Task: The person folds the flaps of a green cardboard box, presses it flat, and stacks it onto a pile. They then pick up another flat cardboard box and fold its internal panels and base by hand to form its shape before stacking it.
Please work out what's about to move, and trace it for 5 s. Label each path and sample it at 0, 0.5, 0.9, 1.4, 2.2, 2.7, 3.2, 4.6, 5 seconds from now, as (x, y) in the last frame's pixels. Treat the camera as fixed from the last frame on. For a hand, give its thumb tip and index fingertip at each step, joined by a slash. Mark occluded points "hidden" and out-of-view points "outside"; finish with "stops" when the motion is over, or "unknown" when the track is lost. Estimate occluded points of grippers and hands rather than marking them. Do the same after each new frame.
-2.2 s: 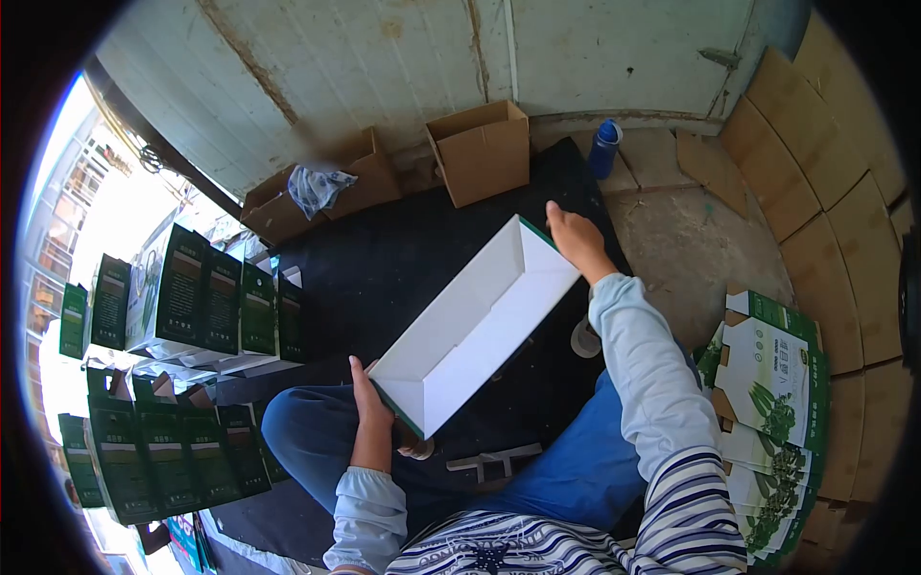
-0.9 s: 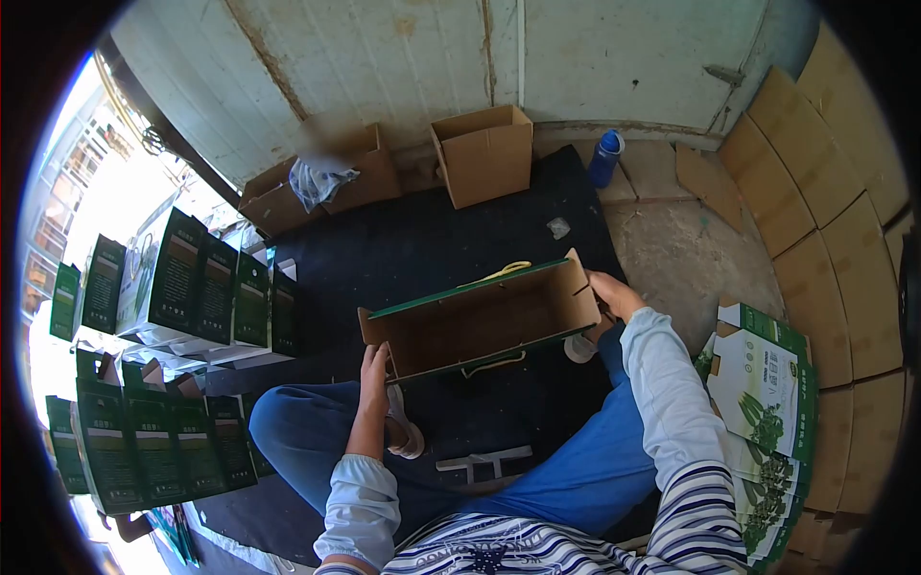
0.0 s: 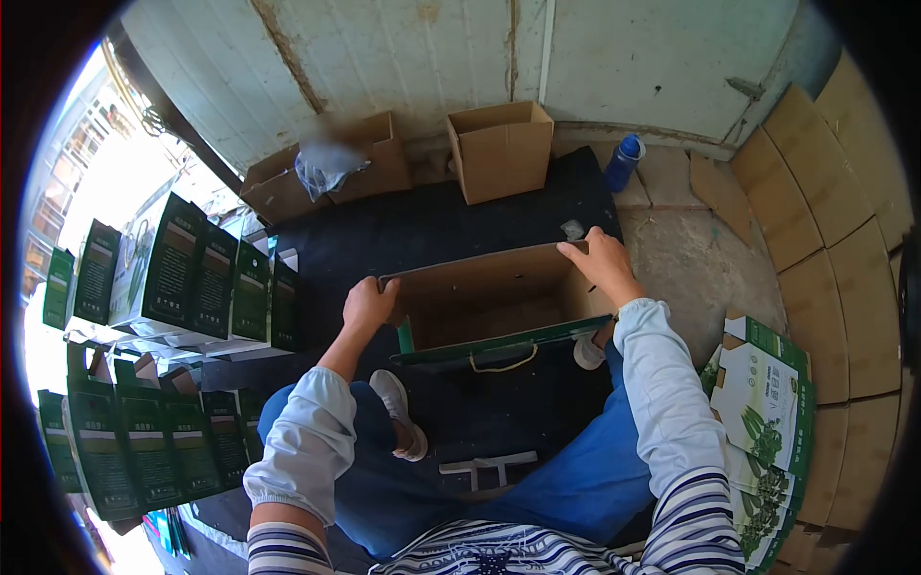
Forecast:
left hand: (398, 280)/(381, 295) (438, 305)/(420, 309) (423, 317)/(406, 316) (411, 324)/(408, 329) (397, 334)/(395, 327) (430, 329)/(406, 309) (427, 335)/(394, 315) stops
right hand: (562, 246)/(590, 240) (550, 264)/(567, 275) (570, 243)/(581, 256) (569, 285)/(568, 261) (567, 299)/(554, 263) (547, 306)/(550, 269) (546, 307)/(550, 270) (560, 297)/(587, 298) (569, 316)/(586, 301)

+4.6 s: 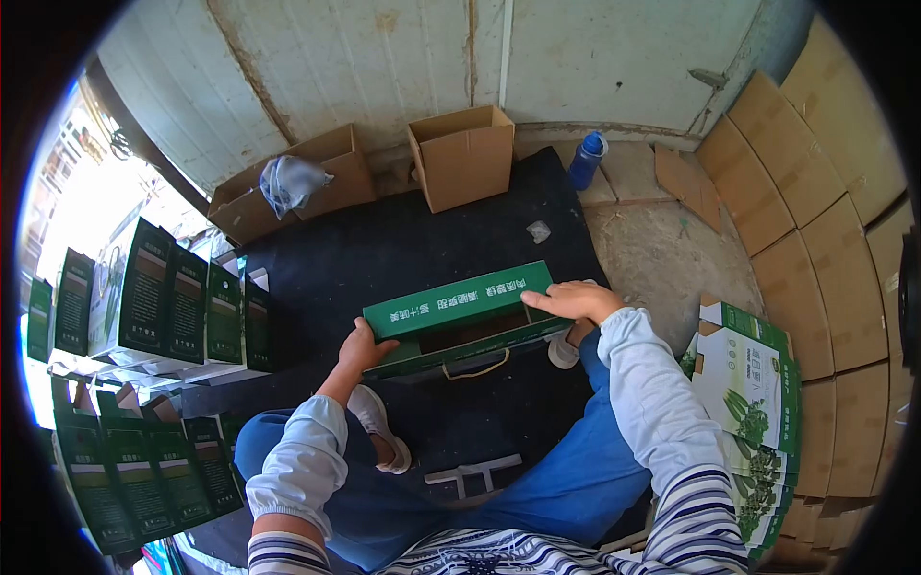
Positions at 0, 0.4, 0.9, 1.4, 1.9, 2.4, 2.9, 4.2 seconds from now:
green and white cardboard box with rope handles: (465, 321) (464, 321) (465, 320) (466, 324) (399, 268) (172, 222) (110, 270) (90, 271)
left hand: (395, 344)/(364, 328) (396, 344)/(364, 329) (395, 345)/(363, 328) (386, 391)/(384, 375) (297, 259)/(280, 241) unknown
right hand: (527, 299)/(556, 298) (539, 318)/(556, 301) (540, 311)/(557, 293) (562, 336)/(554, 310) (496, 322)/(490, 304) (203, 239)/(209, 250) (121, 281)/(138, 261) (609, 379)/(611, 357)

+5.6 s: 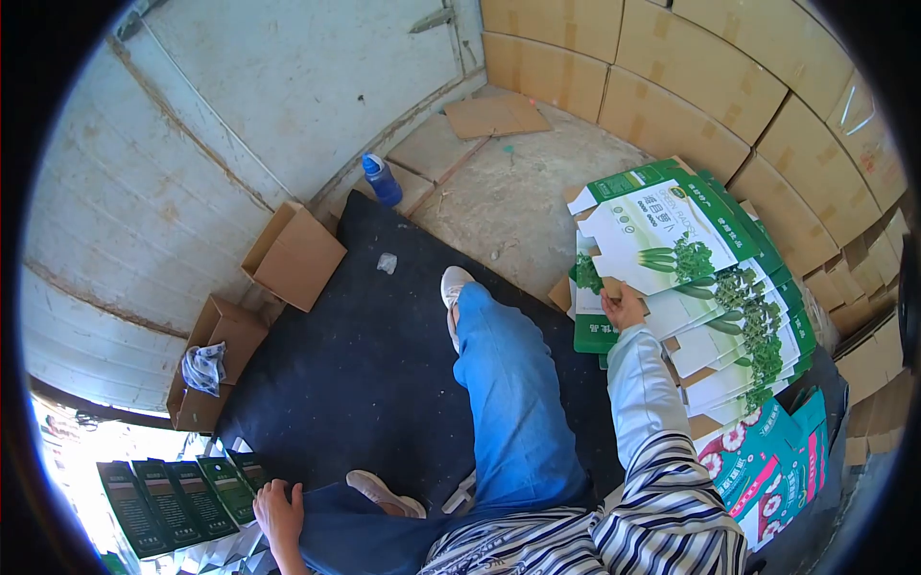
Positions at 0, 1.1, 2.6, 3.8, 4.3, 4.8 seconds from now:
green and white cardboard box with rope handles: (655, 230) (170, 379) (279, 440) (270, 432) (275, 425) (295, 410)
left hand: (297, 487)/(284, 489) (278, 451)/(259, 434) (307, 444)/(276, 412) (332, 401)/(291, 379) (337, 397)/(295, 380) (335, 406)/(307, 389)
right hand: (623, 278)/(614, 284) (356, 355)/(344, 359) (309, 352)/(306, 333) (351, 471)/(376, 435) (389, 484)/(389, 460) (379, 430)/(368, 406)

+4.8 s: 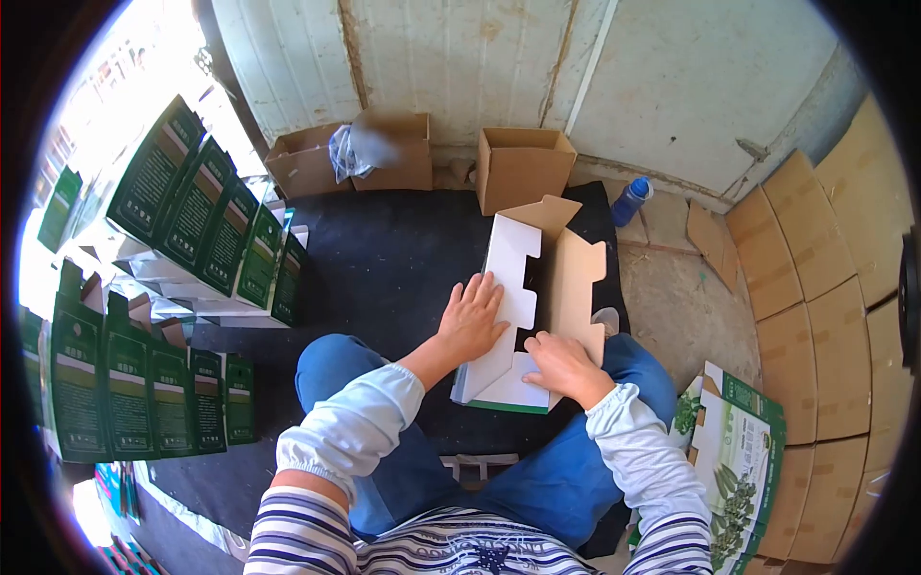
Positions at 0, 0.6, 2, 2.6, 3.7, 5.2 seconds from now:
green and white cardboard box with rope handles: (532, 309) (529, 303) (526, 309) (499, 292) (502, 287) (507, 275)
left hand: (508, 325)/(496, 286) (509, 411)/(520, 373) (530, 401)/(526, 376) (454, 320)/(437, 300) (468, 331)/(467, 302) (381, 275)/(401, 283)
right hand: (525, 379)/(536, 354) (539, 300)/(553, 272) (580, 264)/(593, 266) (576, 273)/(588, 305) (546, 321)/(547, 296) (621, 285)/(602, 290)

